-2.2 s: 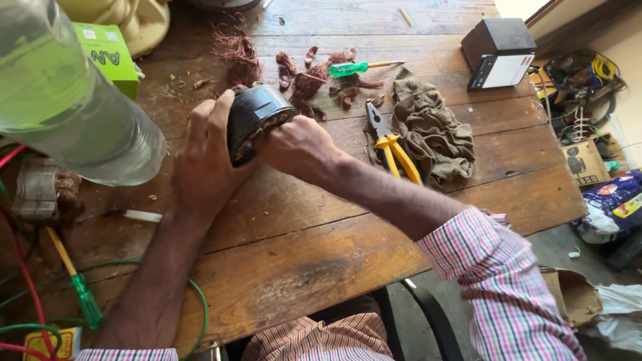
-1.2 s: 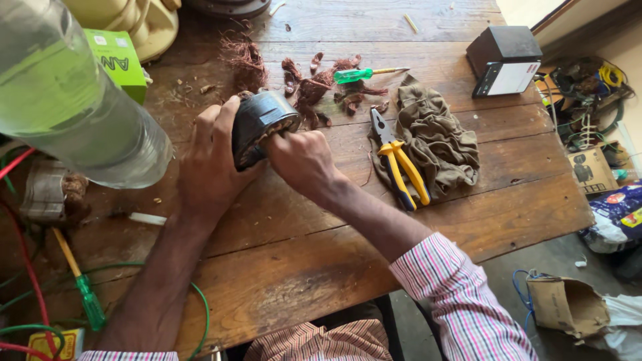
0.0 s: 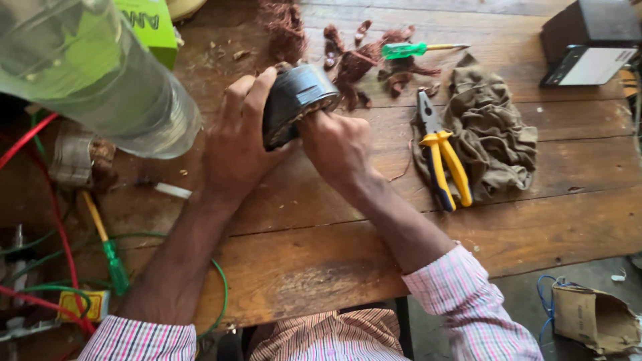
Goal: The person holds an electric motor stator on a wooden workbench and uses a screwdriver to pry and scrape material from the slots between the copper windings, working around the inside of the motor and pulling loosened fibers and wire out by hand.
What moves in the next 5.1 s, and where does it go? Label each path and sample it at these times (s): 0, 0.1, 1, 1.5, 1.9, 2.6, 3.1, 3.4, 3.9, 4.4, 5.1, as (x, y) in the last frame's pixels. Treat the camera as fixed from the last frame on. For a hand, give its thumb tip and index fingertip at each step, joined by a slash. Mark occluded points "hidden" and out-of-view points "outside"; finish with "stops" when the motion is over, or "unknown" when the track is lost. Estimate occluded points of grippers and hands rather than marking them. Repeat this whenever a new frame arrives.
small yellow-handled screwdriver: hidden (307, 126) (309, 133) hidden hidden hidden (321, 140) (323, 145) hidden hidden hidden
right hand: (297, 119)/(306, 125) (303, 127)/(310, 128) (303, 134)/(304, 125) (309, 135)/(313, 140) (308, 133)/(308, 131) (309, 133)/(302, 121) (311, 131)/(315, 120) (311, 142)/(310, 111) (305, 137)/(303, 134) (308, 137)/(302, 127) (301, 128)/(301, 130)

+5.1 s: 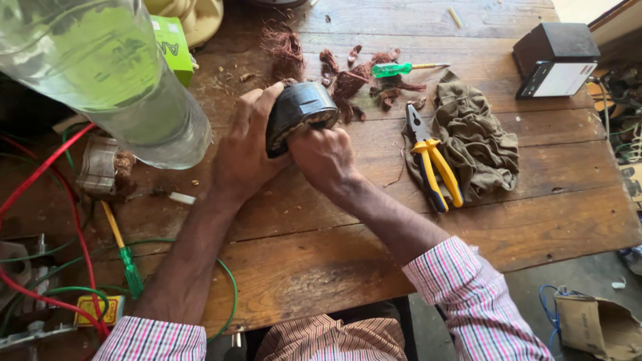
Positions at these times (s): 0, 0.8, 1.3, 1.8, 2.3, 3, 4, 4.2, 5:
small yellow-handled screwdriver: hidden hidden (341, 140) (336, 151) (340, 162) (330, 168) (329, 162) (317, 158) (308, 154)
left hand: (303, 150)/(275, 85) (304, 151)/(274, 85) (305, 142)/(274, 83) (302, 143)/(274, 86) (302, 150)/(292, 96) (302, 156)/(293, 100) (300, 152)/(294, 100) (297, 154)/(292, 103) (299, 152)/(286, 103)
right hand: (301, 141)/(301, 143) (298, 137)/(298, 140) (321, 139)/(329, 138) (320, 146)/(319, 134) (325, 159)/(329, 159) (316, 162)/(320, 161) (315, 160)/(315, 166) (315, 156)/(310, 170) (312, 157)/(303, 166)

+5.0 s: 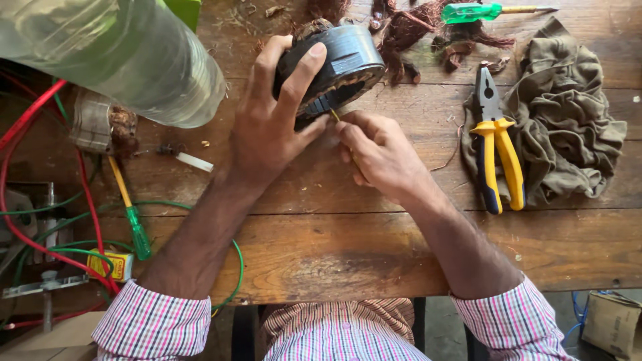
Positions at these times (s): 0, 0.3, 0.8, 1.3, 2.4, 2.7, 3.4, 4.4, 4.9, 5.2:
small yellow-handled screwdriver: (339, 121) (337, 122) (384, 131) (364, 136) (381, 130) (385, 125) (378, 128) (372, 131) (347, 117) (363, 132)
left hand: (328, 118)/(314, 59) (325, 116)/(314, 57) (327, 115)/(312, 55) (330, 115)/(314, 56) (331, 118)/(316, 58) (335, 110)/(313, 53) (332, 107)/(300, 56) (334, 125)/(336, 78) stops
right hand: (343, 127)/(331, 136) (342, 132)/(334, 142) (362, 125)/(355, 121) (347, 130)/(345, 118) (361, 115)/(363, 104) (366, 109)/(370, 103) (361, 119)/(366, 106) (357, 127)/(362, 120) (347, 129)/(347, 117) (345, 123)/(348, 117)

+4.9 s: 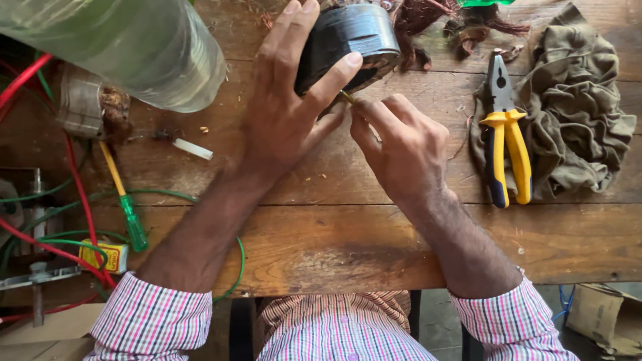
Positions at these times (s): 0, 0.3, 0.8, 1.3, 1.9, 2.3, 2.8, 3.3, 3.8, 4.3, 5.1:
small yellow-handled screwdriver: (356, 104) (373, 121) (376, 120) (372, 119) (375, 120) (378, 114) (380, 108) (339, 103) (344, 92) (344, 90) (373, 106)
right hand: (356, 117)/(357, 104) (354, 110)/(358, 104) (359, 111)/(364, 103) (357, 112)/(361, 104) (359, 110)/(364, 105) (362, 103)/(362, 103) (370, 102)/(371, 82) (361, 99)/(335, 74) (343, 91)/(337, 83) (348, 86)/(341, 80) (355, 83)/(356, 64)

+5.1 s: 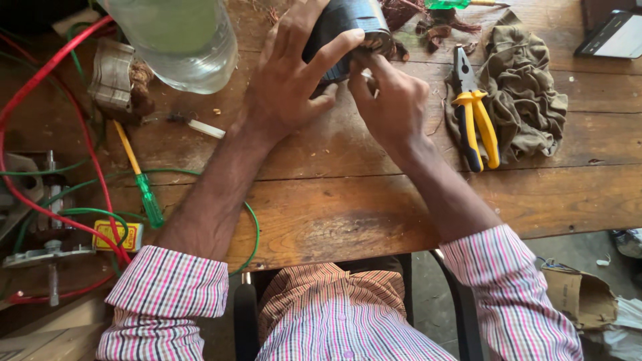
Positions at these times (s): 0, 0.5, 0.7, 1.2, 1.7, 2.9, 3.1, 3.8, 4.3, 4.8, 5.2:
small yellow-handled screwdriver: (369, 82) (366, 91) (371, 106) (360, 104) (346, 92) (355, 83) (356, 86) (337, 76) (334, 74) (356, 80) (350, 72)
left hand: (328, 88)/(348, 38) (331, 93)/(349, 39) (333, 95)/(352, 39) (329, 96)/(349, 44) (327, 91)/(347, 42) (333, 74)/(355, 37) (329, 76)/(354, 41) (332, 82)/(353, 38) (329, 81)/(350, 42) stops
right hand: (353, 63)/(355, 47) (360, 101)/(358, 84) (355, 100)/(356, 86) (347, 92)/(344, 84) (350, 97)/(340, 90) (346, 81)/(334, 60) (344, 83)/(335, 64) (336, 83)/(338, 63) (333, 85)/(342, 72) (338, 77)/(340, 63) (337, 68)/(340, 65)

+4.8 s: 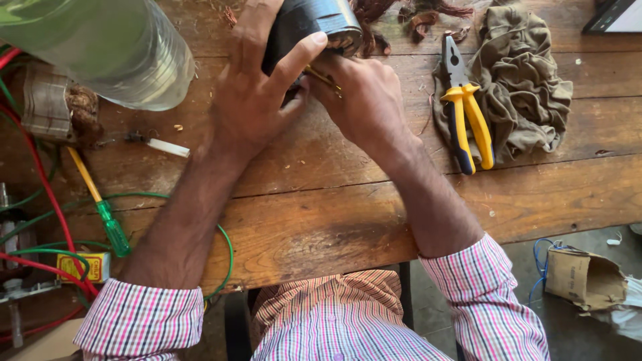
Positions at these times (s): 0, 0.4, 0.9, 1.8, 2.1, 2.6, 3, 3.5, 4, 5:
small yellow-handled screwdriver: (328, 82) (320, 74) (308, 77) (315, 71) (319, 69) (326, 79) (351, 75) (359, 93) (341, 109) (326, 99)
left hand: (294, 86)/(313, 45) (296, 85)/(315, 44) (305, 82)/(316, 41) (299, 88)/(314, 43) (298, 84)/(315, 42) (303, 85)/(315, 42) (306, 84)/(317, 43) (310, 89)/(318, 40) (304, 96)/(318, 40) (301, 94)/(316, 45)
right hand: (307, 81)/(309, 65) (305, 71)/(309, 67) (302, 79)/(317, 56) (302, 67)/(320, 50) (307, 76)/(319, 52) (303, 68)/(321, 71) (357, 77)/(342, 86) (342, 90)/(345, 64) (330, 106)/(328, 95) (329, 106)/(323, 107)

